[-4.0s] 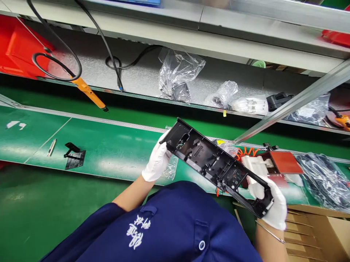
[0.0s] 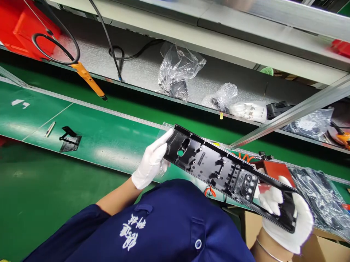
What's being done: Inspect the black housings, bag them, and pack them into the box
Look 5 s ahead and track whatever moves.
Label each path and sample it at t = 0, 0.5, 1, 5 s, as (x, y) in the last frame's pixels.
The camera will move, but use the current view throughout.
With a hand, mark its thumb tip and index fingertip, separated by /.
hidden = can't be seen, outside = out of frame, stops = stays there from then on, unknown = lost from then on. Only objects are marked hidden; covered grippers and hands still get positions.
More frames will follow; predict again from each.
long black plastic housing: (227, 175) (226, 174) (224, 175) (138, 148)
left hand: (167, 144)/(172, 131) (166, 141)/(171, 131) (163, 139)/(169, 130) (93, 137)/(129, 127)
right hand: (293, 193)/(281, 179) (292, 192)/(278, 182) (298, 200)/(282, 187) unknown

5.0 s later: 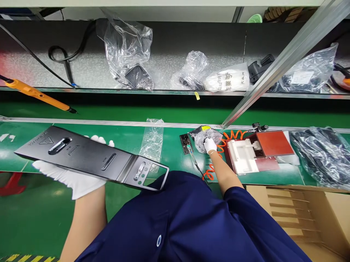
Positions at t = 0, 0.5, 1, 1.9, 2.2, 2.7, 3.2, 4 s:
long black plastic housing: (96, 159) (100, 154) (99, 153) (130, 156) (136, 155) (134, 157) (133, 161) (138, 160)
left hand: (13, 166)/(74, 140) (17, 162)/(78, 136) (33, 159)/(74, 132) (90, 126)/(115, 114) (99, 125)/(118, 115) (95, 130)/(119, 121) (96, 139)/(118, 130) (103, 141)/(119, 128)

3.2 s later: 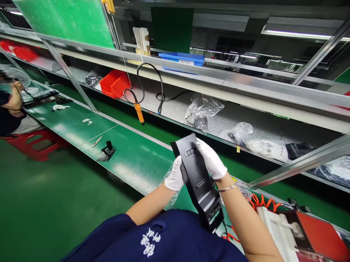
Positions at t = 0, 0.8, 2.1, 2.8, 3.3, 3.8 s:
long black plastic housing: (198, 180) (200, 182) outside outside outside outside
left hand: (180, 153)/(189, 152) (184, 157)/(191, 151) (229, 210)/(224, 205) outside/(242, 243) outside/(241, 243) outside/(238, 244)
right hand: (196, 142)/(190, 137) (196, 144)/(196, 139) outside outside outside outside

